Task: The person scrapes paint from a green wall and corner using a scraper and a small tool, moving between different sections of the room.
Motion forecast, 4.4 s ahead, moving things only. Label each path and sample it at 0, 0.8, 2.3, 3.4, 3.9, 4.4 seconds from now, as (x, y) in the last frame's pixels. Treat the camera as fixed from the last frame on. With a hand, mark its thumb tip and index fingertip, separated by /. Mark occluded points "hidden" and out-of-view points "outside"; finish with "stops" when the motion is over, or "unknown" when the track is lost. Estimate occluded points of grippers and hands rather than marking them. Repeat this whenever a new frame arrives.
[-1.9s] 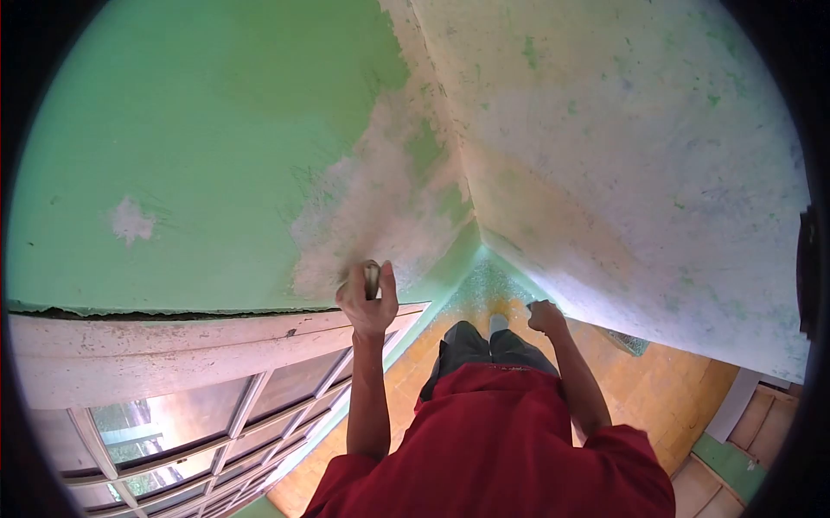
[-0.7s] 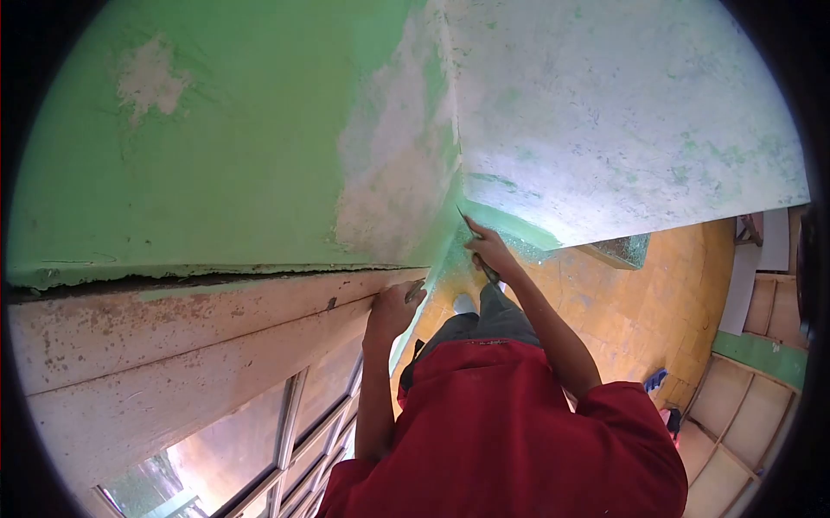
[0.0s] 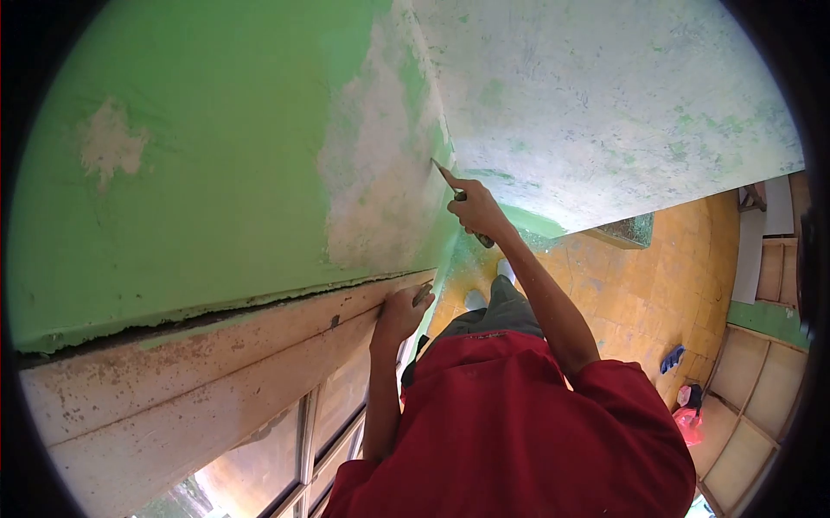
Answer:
paint scraper with dark handle: (459, 196) (456, 196) (461, 244) (464, 220) (466, 216) (468, 203)
small grey stick-like tool: (421, 295) (421, 301) hidden (454, 248) (455, 243) (450, 242)
left hand: (432, 295)/(421, 295) (431, 299)/(420, 300) (452, 248)/(453, 243) (451, 235)/(451, 228) (451, 229)/(449, 223) (447, 227)/(444, 221)
right hand: (455, 205)/(443, 168) (456, 203)/(443, 167) (453, 242)/(447, 228) (457, 218)/(452, 204) (458, 215)/(452, 203) (460, 203)/(454, 192)

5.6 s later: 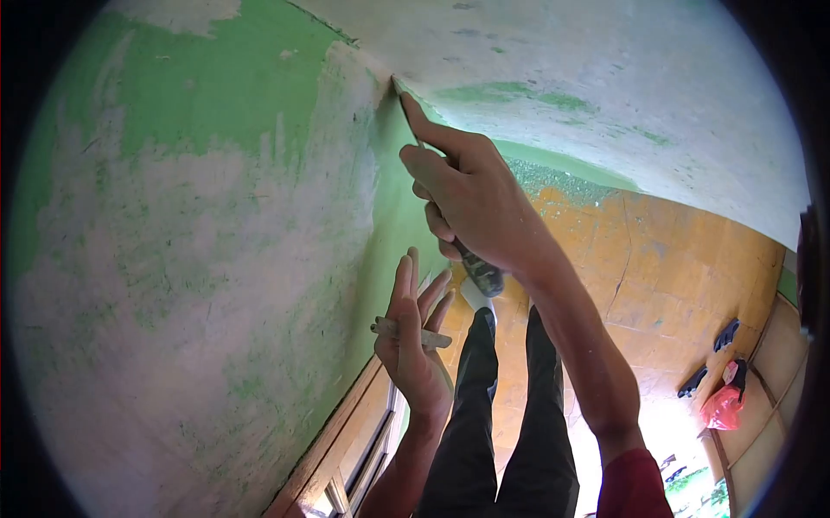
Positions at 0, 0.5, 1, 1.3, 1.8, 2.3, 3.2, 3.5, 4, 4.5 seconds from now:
paint scraper with dark handle: (441, 168) (457, 166) (453, 197) (450, 177) (447, 178) (447, 209) (458, 163) (459, 162) (454, 171) (457, 194)
small grey stick-like tool: (411, 333) (416, 332) (421, 338) (429, 343) (429, 322) (439, 295) (435, 226) (435, 222) (425, 227) (431, 250)
left hand: (403, 296)/(400, 259) (412, 300)/(408, 263) (423, 303)/(418, 269) (430, 308)/(425, 275) (431, 287)/(422, 253) (429, 257)/(440, 225) (472, 218)/(456, 201) (451, 220)/(453, 201) (444, 218)/(459, 194) (433, 225)/(460, 201)
right hand: (404, 175)/(400, 122) (445, 206)/(415, 125) (444, 216)/(410, 138) (438, 213)/(407, 132) (443, 213)/(406, 133) (438, 221)/(409, 142) (447, 191)/(421, 125) (447, 189)/(422, 124) (440, 189)/(423, 120) (446, 192)/(424, 129)

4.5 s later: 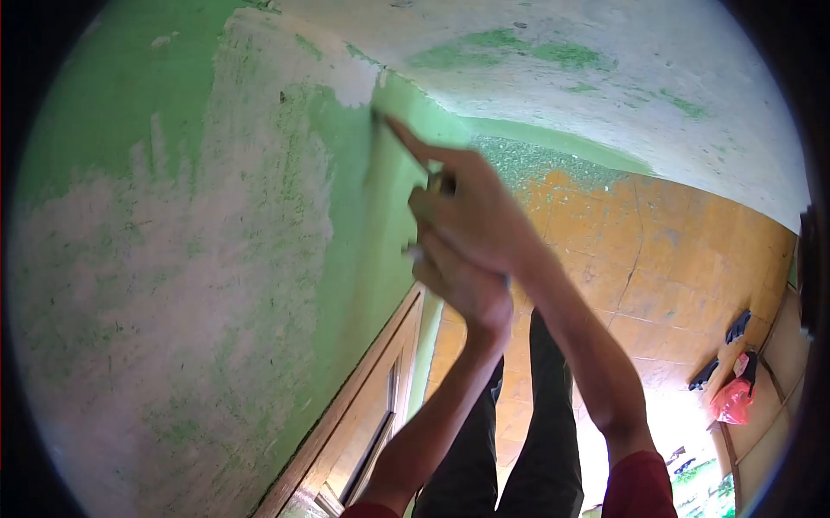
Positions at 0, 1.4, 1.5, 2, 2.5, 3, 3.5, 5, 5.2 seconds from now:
paint scraper with dark handle: (441, 181) (424, 226) (422, 258) (417, 270) (410, 219) (418, 188) (405, 218) (446, 153) (454, 145)
small grey stick-like tool: (412, 250) (402, 304) (400, 329) (392, 340) hidden hidden hidden (419, 225) (430, 209)
left hand: (413, 220)/(446, 190) (469, 277)/(420, 256) (479, 285)/(423, 274) (480, 286)/(419, 265) unknown
right hand: (427, 179)/(398, 105) (409, 233)/(369, 142) (411, 232)/(366, 145) (404, 250)/(365, 158) (404, 223)/(360, 132) (413, 225)/(358, 140) (399, 232)/(355, 133) (437, 169)/(407, 99) (443, 170)/(408, 104)

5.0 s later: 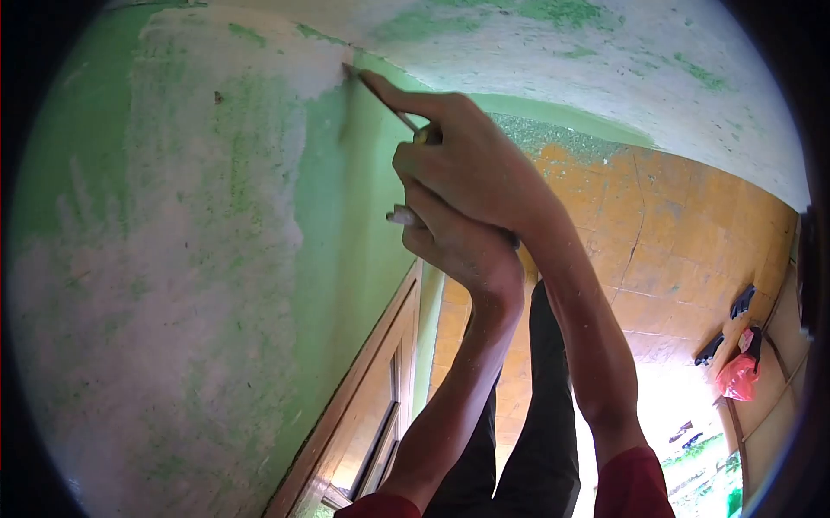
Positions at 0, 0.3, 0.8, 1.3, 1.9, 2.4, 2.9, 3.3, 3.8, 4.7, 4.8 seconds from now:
paint scraper with dark handle: (427, 135) (436, 125) (419, 171) (417, 206) (421, 190) (418, 181) (434, 136) (424, 190) (430, 172) (452, 214) (413, 197)
small grey stick-like tool: (402, 216) (413, 198) (389, 244) (394, 279) (389, 265) (389, 250) (403, 202) (398, 249) (400, 230) (456, 321) (464, 335)
left hand: (446, 187)/(433, 173) (415, 188)/(432, 168) (467, 204)/(423, 187) (475, 223)/(422, 206) (461, 212)/(411, 192) (457, 209)/(417, 189) (457, 181)/(435, 162) (461, 209)/(430, 196) (461, 193)/(439, 187) (448, 297)/(443, 275) (469, 325)/(465, 309)
right hand: (416, 154)/(377, 78) (425, 153)/(380, 83) (416, 170)/(382, 99) (411, 181)/(370, 101) (403, 196)/(372, 116) (407, 178)/(381, 104) (431, 157)/(395, 98) (423, 194)/(389, 129) (427, 182)/(398, 119) (441, 229)/(425, 133) (384, 207)/(350, 85)

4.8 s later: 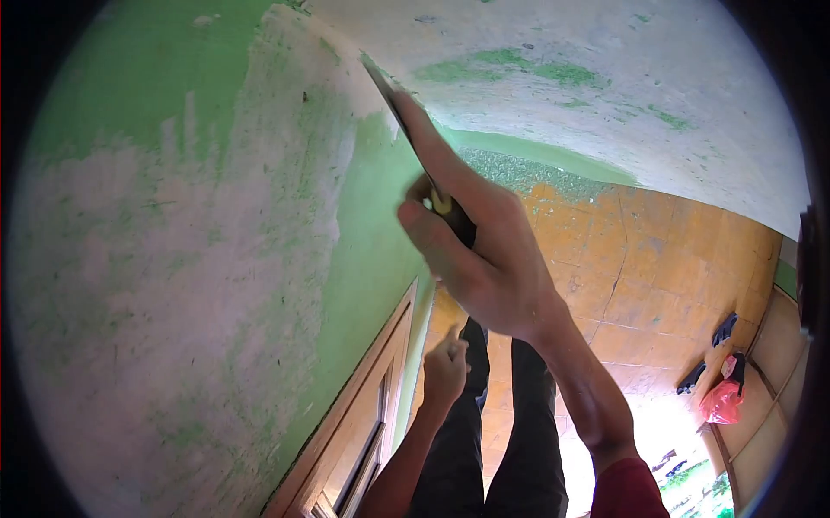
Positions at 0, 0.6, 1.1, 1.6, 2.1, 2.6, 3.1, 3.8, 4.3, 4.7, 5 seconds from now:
paint scraper with dark handle: (445, 207) (415, 140) (439, 144) (470, 245) (449, 194) (451, 206) (453, 189) (464, 177) (455, 185) stops
small grey stick-like tool: (455, 354) (454, 379) (451, 378) (443, 324) (407, 193) (418, 218) (416, 197) (431, 186) (418, 191) stops
left hand: (461, 344)/(456, 330) (460, 375)/(458, 362) (457, 377)/(457, 364) (437, 292)/(443, 275) (434, 168)/(416, 150) (435, 182)/(419, 155) (440, 167)/(423, 142) (446, 157)/(428, 136) (432, 155)/(418, 135) (436, 156)/(416, 139) (436, 164)/(421, 144)
right hand: (421, 213)/(403, 113) (404, 137)/(389, 69) (422, 142)/(419, 99) (461, 259)/(453, 196) (439, 199)/(423, 161) (438, 201)/(423, 166) (445, 188)/(428, 159) (451, 176)/(432, 151) (440, 176)/(428, 164) (440, 178)/(426, 168) (444, 188)/(431, 179)

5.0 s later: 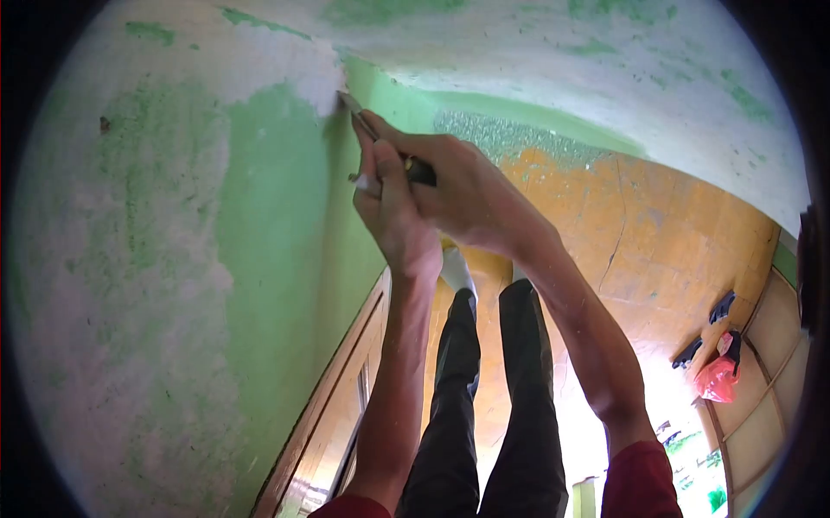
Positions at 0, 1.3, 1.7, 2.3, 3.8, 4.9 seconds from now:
paint scraper with dark handle: (411, 166) (414, 129) (411, 155) (420, 142) (416, 131) (439, 121)
small grey stick-like tool: (367, 184) (368, 138) (367, 160) (383, 125) (434, 336) (439, 349)
left hand: (381, 143)/(367, 116) (381, 98)/(369, 73) (387, 123)/(377, 99) (406, 106)/(392, 94) (445, 319)/(442, 299) (451, 334)/(449, 312)
right hand: (395, 176)/(380, 161) (398, 126)/(375, 80) (401, 151)/(376, 110) (393, 146)/(384, 101) (388, 144)/(386, 89) (423, 134)/(417, 85)

